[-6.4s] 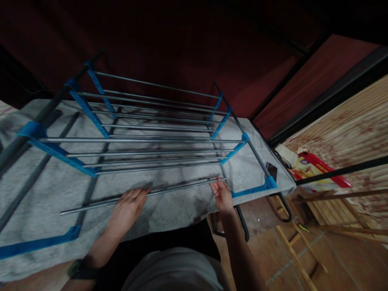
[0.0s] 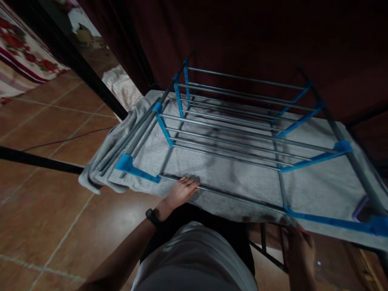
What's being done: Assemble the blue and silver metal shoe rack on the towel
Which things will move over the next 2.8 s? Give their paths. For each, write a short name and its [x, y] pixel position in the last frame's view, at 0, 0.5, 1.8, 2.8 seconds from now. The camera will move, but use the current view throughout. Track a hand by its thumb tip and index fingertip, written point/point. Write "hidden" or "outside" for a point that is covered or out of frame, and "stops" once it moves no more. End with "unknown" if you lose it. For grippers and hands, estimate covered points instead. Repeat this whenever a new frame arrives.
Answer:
left hand: [198, 190]/[199, 187] [199, 190]/[200, 187] [157, 183]/[158, 178] [158, 184]/[160, 178]
right hand: [288, 226]/[294, 228] [260, 219]/[258, 206] [213, 198]/[206, 192] [211, 199]/[206, 193]

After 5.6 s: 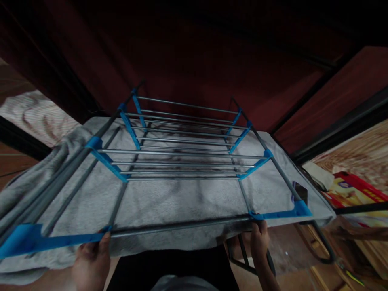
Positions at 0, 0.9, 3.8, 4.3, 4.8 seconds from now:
silver metal rod: [84, 179] [84, 179] [6, 172] [121, 206] [206, 231]
left hand: [107, 236]/[105, 242] [107, 235]/[108, 236] [11, 245]/[27, 244] unknown

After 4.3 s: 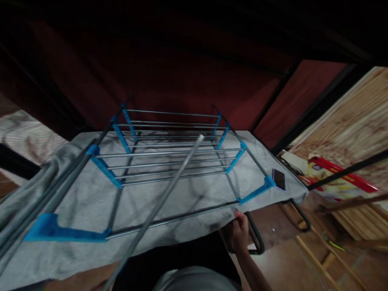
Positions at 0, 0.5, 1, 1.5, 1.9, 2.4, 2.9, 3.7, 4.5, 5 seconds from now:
silver metal rod: [121, 199] [198, 214] [185, 197] [189, 196] [193, 195] [189, 197] [182, 199] [176, 179] [145, 176] [177, 190]
right hand: [232, 218]/[238, 216] [229, 192]/[227, 192] [229, 182]/[230, 185] [234, 181]/[235, 183] [231, 185]/[232, 183] [228, 188]/[227, 187] [223, 185]/[221, 188] [178, 180]/[175, 176] [197, 175]/[188, 166] [201, 189]/[192, 184]

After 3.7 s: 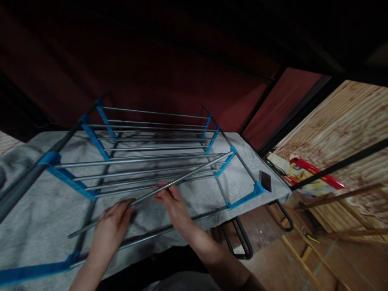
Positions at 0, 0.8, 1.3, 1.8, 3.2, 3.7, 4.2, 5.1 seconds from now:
silver metal rod: [161, 189] [121, 189] [162, 200] [159, 203] [164, 212] [172, 212] [174, 212] [169, 212]
left hand: [132, 208]/[135, 202] [153, 222]/[165, 208] [150, 213]/[162, 199] [144, 213]/[149, 205] [144, 221]/[148, 218] [143, 226]/[149, 220] [133, 228]/[140, 224] [137, 225]/[140, 219]
right hand: [162, 191]/[160, 186] [185, 184]/[174, 174] [189, 197]/[180, 192] [203, 194]/[200, 188] [216, 192]/[217, 197] [213, 196]/[213, 197] [217, 199]/[219, 197] [218, 200]/[219, 202]

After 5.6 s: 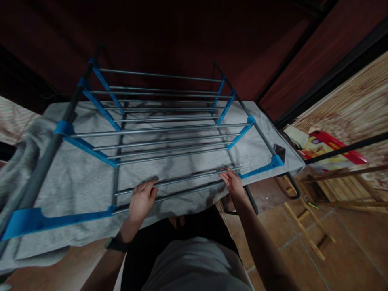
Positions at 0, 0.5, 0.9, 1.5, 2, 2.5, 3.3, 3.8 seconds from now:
silver metal rod: [183, 178] [179, 181] [180, 180] [183, 181] [192, 177] [198, 177] [197, 178] [183, 181]
left hand: [156, 189]/[158, 184] [153, 192]/[152, 188] [155, 195]/[154, 190] [156, 195]/[154, 192] [164, 189]/[164, 185] [166, 195]/[166, 191] [161, 196]/[163, 193] [159, 192]/[163, 187]
right hand: [227, 171]/[230, 173] [226, 170]/[227, 169] [238, 164]/[233, 165] [232, 163]/[229, 165] [230, 163]/[228, 165] [224, 170]/[227, 171] [222, 171]/[224, 172] [215, 174]/[218, 174]

